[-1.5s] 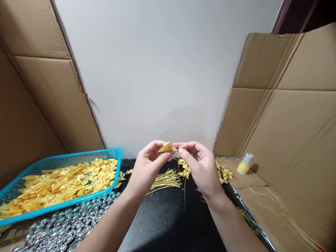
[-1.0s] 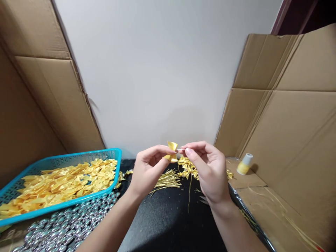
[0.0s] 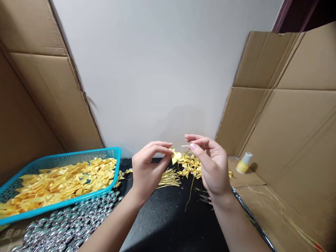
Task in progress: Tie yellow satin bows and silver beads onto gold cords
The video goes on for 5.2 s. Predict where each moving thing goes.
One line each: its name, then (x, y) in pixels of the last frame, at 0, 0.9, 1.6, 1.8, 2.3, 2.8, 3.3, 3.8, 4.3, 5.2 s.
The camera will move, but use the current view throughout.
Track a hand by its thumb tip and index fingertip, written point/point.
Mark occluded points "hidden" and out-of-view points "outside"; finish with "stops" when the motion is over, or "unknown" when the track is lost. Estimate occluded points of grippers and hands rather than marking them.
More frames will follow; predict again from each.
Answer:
yellow satin bow: (175, 155) (172, 152) (172, 172) (168, 154) (169, 146) (169, 148) (169, 150) (169, 150) (168, 150) (166, 149)
gold cord with needle: (192, 186) (181, 191) (184, 190) (187, 189) (180, 189) (184, 188) (183, 199) (184, 196) (181, 208) (178, 205)
left hand: (171, 152)/(172, 156) (171, 153)/(168, 156) (168, 168)/(173, 164) (167, 157)/(172, 149) (171, 150)/(171, 147) (170, 148)/(168, 150) (171, 151)/(164, 156) (172, 153)/(165, 159) (170, 157)/(166, 162) (167, 157)/(162, 157)
right hand: (191, 145)/(192, 146) (178, 150)/(179, 151) (177, 162)/(176, 166) (189, 145)/(191, 147) (173, 154)/(176, 156) (179, 156)/(182, 160) (180, 160)/(182, 163) (180, 159)/(182, 162) (178, 163)/(172, 168) (174, 167)/(167, 168)

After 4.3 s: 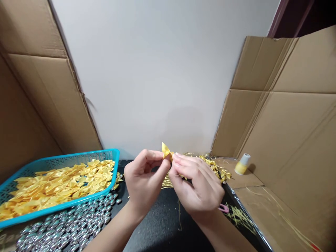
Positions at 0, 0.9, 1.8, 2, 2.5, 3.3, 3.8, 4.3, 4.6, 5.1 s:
yellow satin bow: (167, 152) (165, 151) (171, 159) (172, 160) (171, 160) (171, 153) (171, 153) (174, 156) (174, 161) (178, 182)
gold cord with needle: (179, 210) (177, 207) (184, 216) (182, 218) (182, 213) (175, 203) (173, 201) (173, 197) (178, 199) (202, 153)
left hand: (168, 159)/(164, 164) (165, 159)/(161, 159) (164, 169)/(164, 170) (166, 170)/(166, 174) (163, 168)/(161, 174) (165, 162)/(166, 164) (165, 160)/(166, 158) (169, 158)/(168, 162) (170, 162)/(169, 166) (174, 177)/(172, 183)
right hand: (177, 165)/(171, 169) (172, 169)/(166, 170) (176, 175)/(174, 176) (175, 178)/(174, 177) (175, 169)/(175, 171) (172, 162)/(168, 166) (170, 163)/(175, 180) (182, 148)/(178, 151) (172, 154)/(175, 154) (216, 132)/(220, 135)

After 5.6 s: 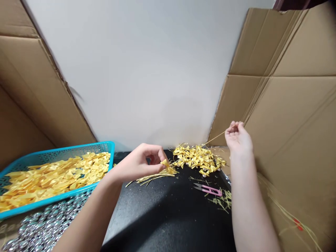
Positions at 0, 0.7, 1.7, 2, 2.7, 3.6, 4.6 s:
yellow satin bow: (168, 167) (175, 206) (169, 218) (171, 218) (175, 215) (179, 214) (152, 199)
gold cord with needle: (211, 140) (176, 182) (168, 186) (168, 187) (167, 184) (178, 185) (149, 157)
silver bead: hidden hidden hidden hidden (145, 139) (167, 142) hidden
left hand: (164, 166)/(161, 169) (134, 172)/(139, 171) (110, 194)/(113, 194) (119, 192)/(118, 187) (143, 141)/(147, 142) (163, 142)/(163, 143) (144, 123)/(141, 125)
right hand: (240, 123)/(240, 123) (178, 139)/(176, 136) (164, 147)/(164, 149) (163, 146)/(164, 148) (161, 147)/(161, 145) (170, 144)/(178, 145) (165, 142)/(163, 138)

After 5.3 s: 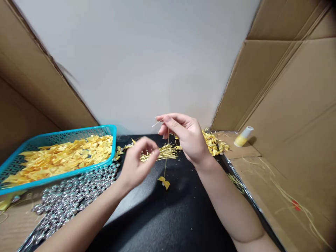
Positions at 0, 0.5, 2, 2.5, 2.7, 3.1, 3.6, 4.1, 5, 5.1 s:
yellow satin bow: (164, 182) (172, 177) (166, 179) (163, 175) (158, 161) (156, 156) (159, 124) (159, 130) (163, 131) (163, 131)
gold cord with needle: (167, 150) (176, 144) (181, 147) (183, 140) (194, 127) (204, 121) (173, 139) (154, 167) (161, 163) (161, 164)
silver bead: (163, 184) (170, 178) hidden (161, 179) (157, 166) (158, 155) (159, 135) (158, 143) (161, 143) (161, 143)
left hand: (156, 150)/(156, 153) (171, 170)/(167, 172) (164, 189)/(169, 189) (164, 174)/(159, 176) (157, 161)/(154, 163) (151, 153)/(153, 156) (153, 125)/(154, 132) (157, 134)/(156, 134) (159, 135)/(157, 137) (159, 136)/(157, 137)
right hand: (164, 116)/(156, 121) (169, 118)/(168, 120) (193, 103)/(191, 107) (202, 101)/(201, 104) (211, 101)/(213, 104) (235, 95)/(235, 97) (241, 97)/(240, 95) (166, 140)/(172, 134) (167, 142)/(175, 134) (167, 142)/(175, 135)

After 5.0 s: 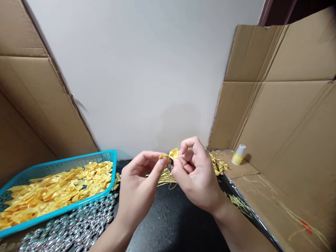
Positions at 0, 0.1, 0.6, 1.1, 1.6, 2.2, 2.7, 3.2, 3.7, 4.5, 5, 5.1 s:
yellow satin bow: (170, 155) (170, 155) (170, 155) (172, 154) (169, 155) (168, 156) (166, 156) (169, 162) (170, 162) (182, 170) (186, 172) (188, 174)
gold cord with needle: (172, 185) (172, 186) (172, 190) (173, 184) (169, 188) (171, 187) (173, 173) (169, 187) (179, 194) (183, 153) (183, 151) (185, 149)
silver bead: (169, 167) (169, 167) (170, 167) (170, 167) (169, 166) (168, 166) (166, 165) (170, 173) (179, 183) (191, 198) (186, 189) (194, 190)
left hand: (167, 159)/(165, 161) (167, 160)/(165, 161) (168, 159)/(165, 160) (164, 163)/(167, 162) (163, 169)/(166, 166) (165, 171)/(168, 175) (158, 166)/(161, 167) (162, 169)/(165, 168) (164, 168)/(166, 170) (178, 171)/(181, 169) (184, 170)/(185, 172) (187, 172)/(187, 174)
right hand: (175, 165)/(182, 158) (175, 165)/(182, 158) (176, 165)/(182, 158) (176, 164)/(180, 160) (174, 167)/(181, 168) (173, 169)/(180, 171) (173, 175)/(177, 149) (169, 179)/(172, 162) (169, 167)/(174, 163) (185, 131)/(185, 135) (185, 134)/(186, 131) (188, 132)/(189, 129)

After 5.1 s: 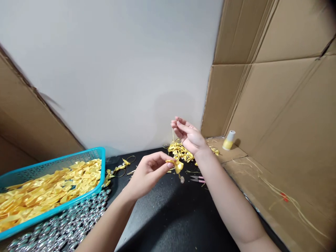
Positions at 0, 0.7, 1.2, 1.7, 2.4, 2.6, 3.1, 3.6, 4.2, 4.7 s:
yellow satin bow: (176, 165) (192, 176) (195, 178) (196, 184) (196, 183) (195, 182) (195, 180) (193, 178) (188, 176) (193, 178)
gold cord with needle: (173, 140) (184, 153) (187, 155) (193, 164) (193, 163) (193, 164) (194, 163) (194, 162) (193, 158) (194, 163)
silver bead: (182, 179) (190, 180) (194, 182) (197, 186) (196, 185) (194, 183) (193, 183) (192, 183) hidden hidden
left hand: (175, 163)/(176, 165) (190, 176)/(194, 173) (195, 179)/(196, 177) (199, 182)/(198, 182) (200, 188)/(197, 182) (199, 186)/(198, 181) (200, 188)/(199, 177) (199, 187)/(194, 174) (193, 182)/(188, 169) (192, 177)/(195, 180)
right hand: (175, 122)/(177, 119) (180, 123)/(183, 121) (183, 125)/(187, 124) (191, 119)/(193, 120) (193, 118)/(193, 120) (195, 117)/(196, 119) (199, 117)/(199, 118) (198, 115)/(198, 117) (204, 113)/(205, 114) (200, 111)/(199, 113)

